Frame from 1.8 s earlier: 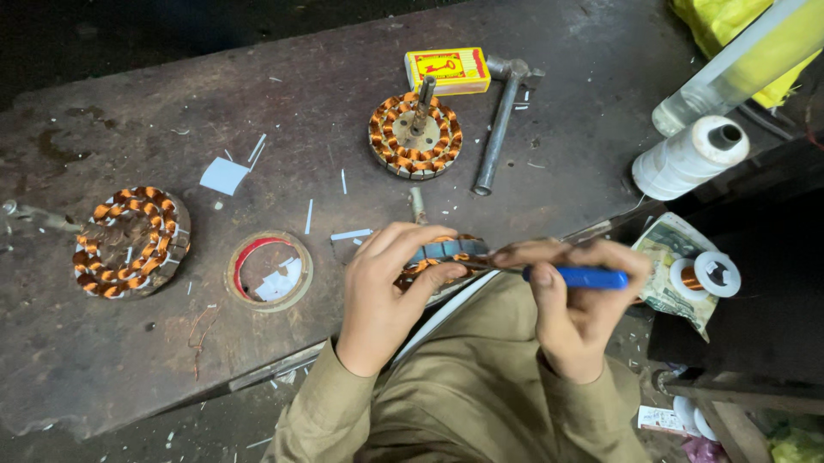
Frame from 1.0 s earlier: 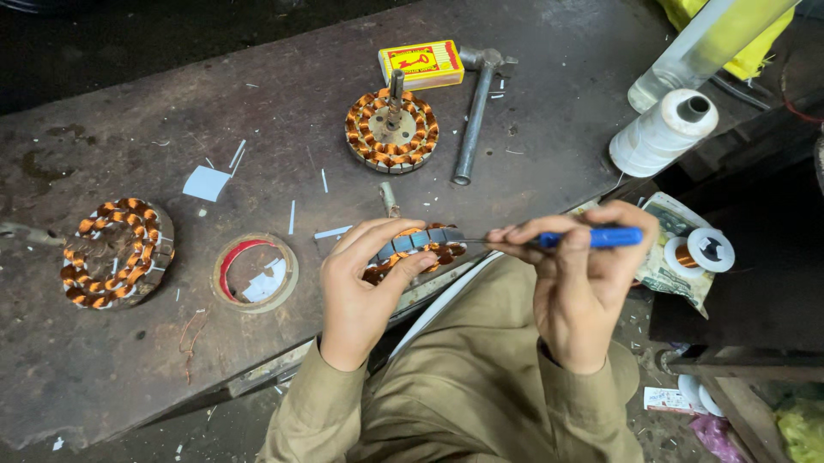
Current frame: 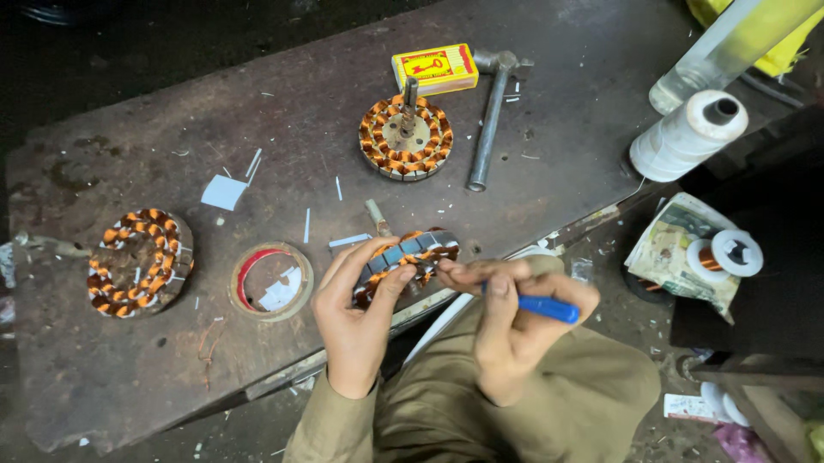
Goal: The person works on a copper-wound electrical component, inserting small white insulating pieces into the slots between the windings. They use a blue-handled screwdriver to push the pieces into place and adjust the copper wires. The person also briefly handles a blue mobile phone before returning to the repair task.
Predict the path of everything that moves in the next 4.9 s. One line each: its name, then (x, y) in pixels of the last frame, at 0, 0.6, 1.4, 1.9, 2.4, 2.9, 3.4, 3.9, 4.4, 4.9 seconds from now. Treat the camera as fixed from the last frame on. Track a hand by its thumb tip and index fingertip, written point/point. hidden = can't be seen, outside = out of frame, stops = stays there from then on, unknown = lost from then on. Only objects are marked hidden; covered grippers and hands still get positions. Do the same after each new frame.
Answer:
copper-wound fan stator: (404, 264) (371, 265) (358, 260) (358, 260) (367, 265) (380, 261) (387, 266) (392, 262) (395, 255) (400, 249)
blue-handled screwdriver: (505, 297) (479, 202) (450, 208) stops
small white insulating piece: hidden hidden hidden (346, 309) (386, 254) (388, 248) (402, 268) (410, 265) (418, 255) (423, 247)
left hand: (412, 269)/(392, 241) (360, 231)/(354, 212) (254, 285)/(251, 274) (341, 315)/(335, 283) (349, 252)/(314, 234) (386, 261)/(363, 250) (393, 276)/(376, 264) (398, 281)/(395, 270) (408, 278)/(405, 260) (413, 269)/(406, 246)
right hand: (501, 266)/(537, 268) (454, 195)/(474, 173) (409, 247)/(414, 236) (356, 318)/(349, 295) (397, 255)/(395, 246) (415, 254)/(405, 247) (445, 281)/(419, 272) (444, 283)/(423, 271) (452, 281)/(420, 253) (452, 283)/(427, 261)

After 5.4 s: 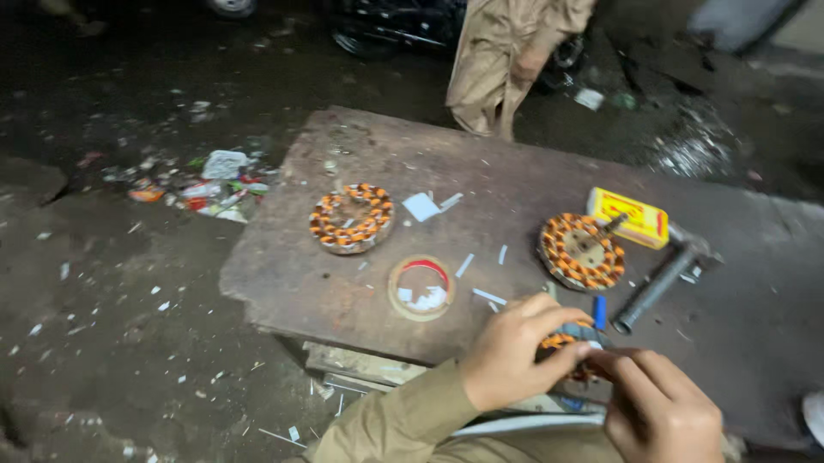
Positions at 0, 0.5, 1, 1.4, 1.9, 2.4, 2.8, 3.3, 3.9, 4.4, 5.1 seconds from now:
copper-wound fan stator: (569, 347) (564, 353) (563, 354) (570, 335) (580, 329) (578, 324) (579, 322) (577, 329) (573, 333) (572, 328) (564, 320)
left hand: (585, 351)/(584, 319) (584, 360)/(582, 330) (583, 359)/(585, 328) (585, 352)/(587, 320) (587, 343)/(594, 316) (591, 339)/(595, 310) (593, 336)/(597, 307) (587, 344)/(593, 320) (586, 349)/(596, 320) (585, 345)/(593, 316) (575, 340)/(585, 305)
right hand: (619, 386)/(596, 352) (639, 387)/(625, 365) (620, 380)/(619, 367) (626, 388)/(625, 378) (613, 383)/(614, 358) (608, 382)/(608, 350) (607, 370)/(607, 343) (624, 389)/(606, 351) (622, 388)/(608, 348) (622, 388)/(605, 350) (613, 378)/(601, 343)

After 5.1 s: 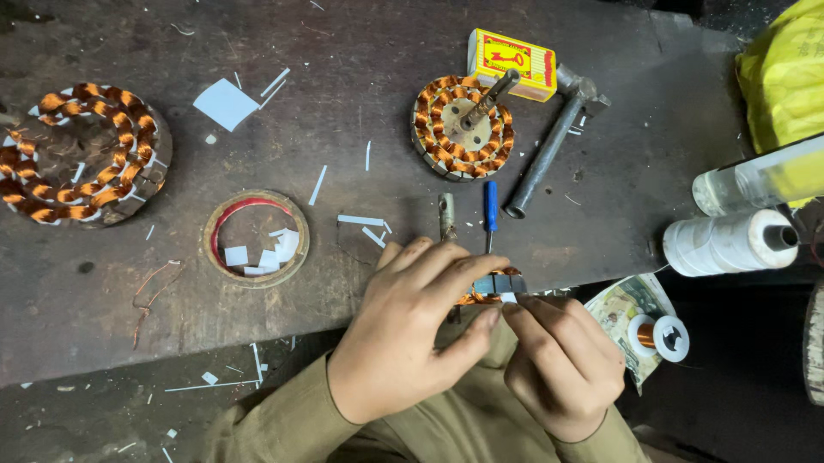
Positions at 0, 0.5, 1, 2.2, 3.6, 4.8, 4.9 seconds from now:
copper-wound fan stator: (474, 287) (466, 281) (465, 278) (503, 316) (488, 308) (505, 283) (502, 284)
blue-handled screwdriver: (491, 226) (491, 226) (491, 226) (491, 226) (491, 226) (523, 250) (537, 250)
small white insulating piece: (507, 297) (505, 297) (502, 291) (519, 336) hidden hidden hidden
left hand: (491, 315)/(500, 263) (483, 305)/(491, 259) (482, 301)/(490, 258) (518, 351)/(511, 288) (519, 352)/(515, 302) (506, 301)/(495, 259) (507, 301)/(501, 259)
right hand: (528, 329)/(518, 300) (527, 313)/(525, 304) (528, 317)/(515, 297) (548, 358)/(539, 277) (521, 376)/(513, 303) (535, 265)/(548, 239) (555, 270)/(557, 237)

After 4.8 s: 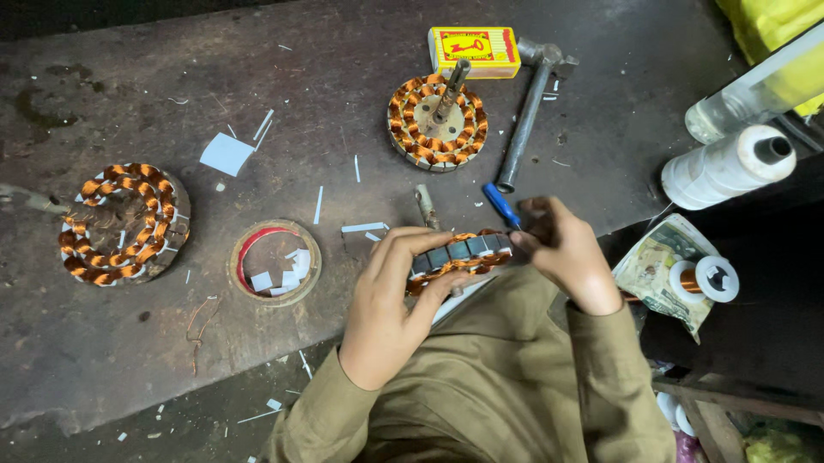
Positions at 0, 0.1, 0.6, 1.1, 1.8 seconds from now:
blue-handled screwdriver: (515, 223) (526, 219) (614, 255) (570, 229) (556, 315)
left hand: (459, 275)/(438, 239) (459, 274)/(442, 238) (468, 278)/(451, 243) (468, 281)/(449, 244) (468, 276)/(461, 239)
right hand: (514, 234)/(522, 207) (529, 235)/(527, 204) (588, 250)/(642, 177) (526, 230)/(566, 170) (536, 290)/(562, 282)

